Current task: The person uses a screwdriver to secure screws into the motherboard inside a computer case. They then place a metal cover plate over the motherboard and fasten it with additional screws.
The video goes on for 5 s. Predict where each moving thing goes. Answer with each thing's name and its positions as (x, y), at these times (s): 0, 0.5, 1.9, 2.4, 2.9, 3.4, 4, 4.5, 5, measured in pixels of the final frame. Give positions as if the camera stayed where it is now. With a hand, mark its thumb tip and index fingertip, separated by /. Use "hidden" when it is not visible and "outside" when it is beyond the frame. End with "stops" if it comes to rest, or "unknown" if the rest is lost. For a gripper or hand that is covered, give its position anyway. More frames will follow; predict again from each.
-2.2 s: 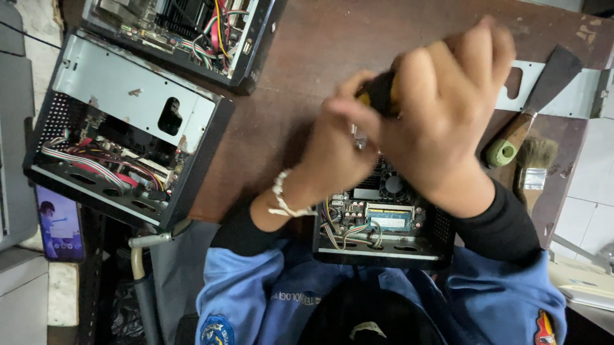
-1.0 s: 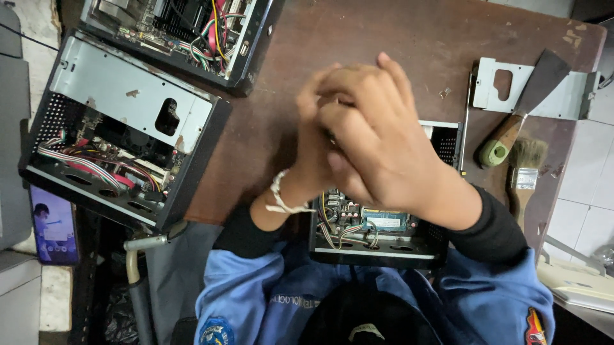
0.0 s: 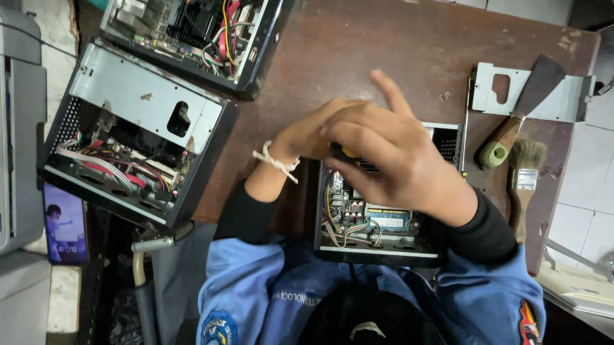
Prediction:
large black and yellow screwdriver: (347, 151) (347, 143) (345, 115) (346, 123) (356, 121) (463, 86) (589, 263) (474, 310) (517, 293)
left hand: (371, 149)/(376, 129) (363, 134)/(368, 108) (356, 124)/(347, 102) (358, 132)/(342, 105) (322, 79)/(335, 115) (335, 84)/(353, 112) (335, 83)/(351, 109) (339, 90)/(345, 102) (329, 115)/(338, 119)
right hand: (327, 157)/(332, 137) (336, 144)/(321, 127) (365, 114)/(331, 82) (356, 149)/(333, 118) (345, 144)/(333, 100) (446, 76)/(510, 56) outside (452, 317)/(465, 298) (484, 293)/(513, 292)

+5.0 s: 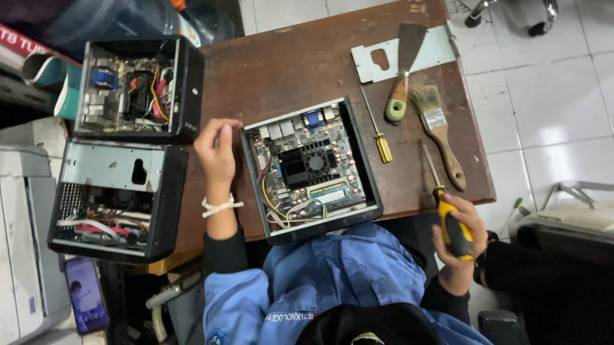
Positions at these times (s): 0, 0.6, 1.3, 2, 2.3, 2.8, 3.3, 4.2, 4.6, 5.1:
large black and yellow screwdriver: (448, 211) (408, 187) stops
metal cover plate: (404, 54) (404, 54) (377, 39) (424, 3) (419, 34) (304, 95) (295, 122) (288, 132) stops
left hand: (227, 123)/(239, 124) (334, 229)/(330, 204) (326, 225)/(320, 205) (327, 226)/(318, 206) (287, 234)/(288, 223) (207, 139)/(196, 115) (266, 156)/(242, 107) (262, 165)/(245, 116) (262, 165)/(245, 121) (263, 170)/(241, 116)
right hand: (431, 226)/(452, 214) (432, 166)/(407, 142) (341, 55)/(350, 65) (458, 68)/(465, 32) (446, 113)/(453, 99) (357, 129)/(360, 124) (359, 115)/(333, 115) (342, 148)/(325, 113) (339, 145)/(326, 131) (338, 144)/(329, 140)

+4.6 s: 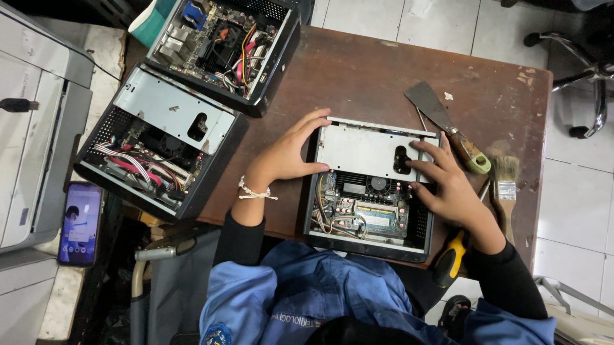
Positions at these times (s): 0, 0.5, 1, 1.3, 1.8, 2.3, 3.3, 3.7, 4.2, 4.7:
metal cover plate: (372, 152) (372, 151) (378, 152) (380, 153) (385, 153) (382, 155) stops
left hand: (330, 174)/(331, 123) (330, 179)/(329, 117) (331, 177)/(328, 117) (332, 178)/(330, 117) (335, 157)/(330, 108) (334, 153)/(325, 107) stops
right hand: (410, 183)/(405, 165) (410, 181)/(404, 175) (431, 180)/(435, 145) (445, 173)/(457, 136) (472, 195)/(472, 190) (471, 194)/(472, 185) (436, 165)/(439, 151) (439, 166)/(439, 160) stops

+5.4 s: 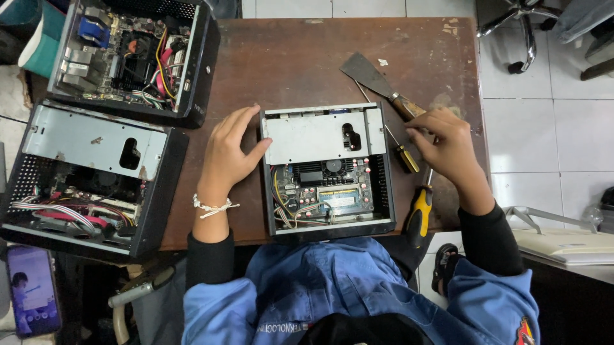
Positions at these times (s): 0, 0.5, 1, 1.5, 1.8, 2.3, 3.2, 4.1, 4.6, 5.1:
metal cover plate: (323, 137) (312, 135) stops
thin yellow screwdriver: (404, 155) (454, 129) (536, 68) (536, 79) (534, 79) (469, 80) (425, 104) (469, 94) (395, 96) (412, 108)
left hand: (272, 140)/(260, 108) (374, 137)/(373, 125) (369, 139)/(375, 128) (370, 139)/(376, 132) (370, 139)/(376, 132) (369, 140)/(375, 132) (370, 141)/(378, 129) (371, 135)/(376, 126) (380, 129)/(371, 129) (384, 129)/(376, 130)
right hand: (407, 131)/(408, 129) (443, 132)/(453, 124) (539, 61)/(532, 64) (538, 76)/(532, 75) (535, 75)/(530, 75) (456, 86)/(470, 57) (400, 105)/(419, 97) (445, 79)/(460, 89) (379, 94)/(383, 85) (410, 113)/(402, 89)

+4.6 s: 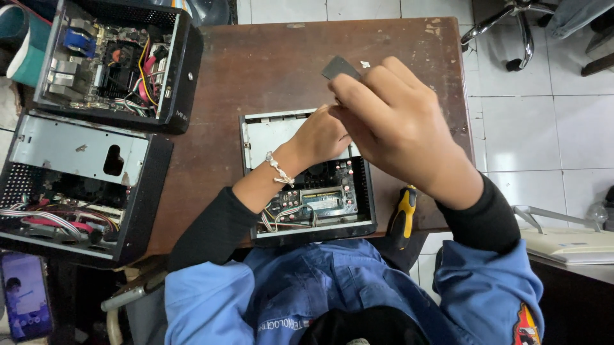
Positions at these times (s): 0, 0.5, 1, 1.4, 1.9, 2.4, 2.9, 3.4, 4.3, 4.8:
metal cover plate: (296, 138) (295, 136) (293, 137) (299, 139) (299, 139) (299, 139) (303, 139) (309, 121) (305, 124) (305, 124)
thin yellow screwdriver: (340, 102) (359, 111) (399, 117) (414, 76) (439, 92) (414, 87) (414, 101) (411, 93) (418, 58) (394, 67)
left hand: (361, 131)/(352, 131) (364, 131)/(357, 132) (362, 134)/(367, 131) (404, 127)/(409, 85) (411, 110)/(415, 111) (399, 102)/(410, 87) (330, 136)/(323, 102) (332, 117)/(328, 86) (407, 80)/(408, 61) (407, 82)/(410, 66)
right hand: (335, 99)/(341, 90) (367, 117)/(358, 93) (415, 123)/(390, 83) (393, 50)/(434, 84) (422, 91)/(431, 78) (407, 92)/(416, 63) (416, 88)/(408, 80) (396, 76)/(402, 76) (434, 57)/(416, 29) (404, 64)/(381, 46)

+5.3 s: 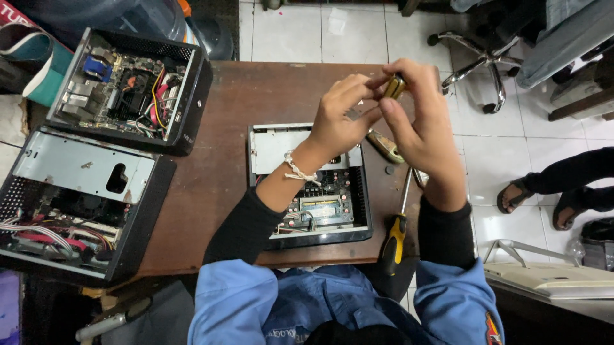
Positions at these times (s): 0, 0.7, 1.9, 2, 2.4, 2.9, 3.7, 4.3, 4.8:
thin yellow screwdriver: (393, 89) (464, 129) (550, 280) (517, 264) (455, 251) (450, 252) (353, 136) (246, 84) (235, 87)
small screw: hidden (389, 118) (418, 196) (365, 196) (299, 210) (296, 201) (167, 193) (219, 147) (217, 149)
left hand: (392, 107)/(384, 102) (373, 109)/(385, 115) (384, 186)/(376, 188) (344, 181)/(336, 184) (298, 185)/(301, 187) (301, 185)/(303, 185) (224, 140)/(230, 138) (245, 158)/(246, 148) (246, 158)/(248, 149)
right hand: (388, 96)/(391, 66) (443, 115)/(455, 130) (589, 307)/(589, 281) (558, 291)/(553, 266) (490, 270)/(485, 247) (481, 271)/(477, 251) (372, 123)/(369, 115) (243, 74)/(255, 68) (227, 77)/(242, 68)

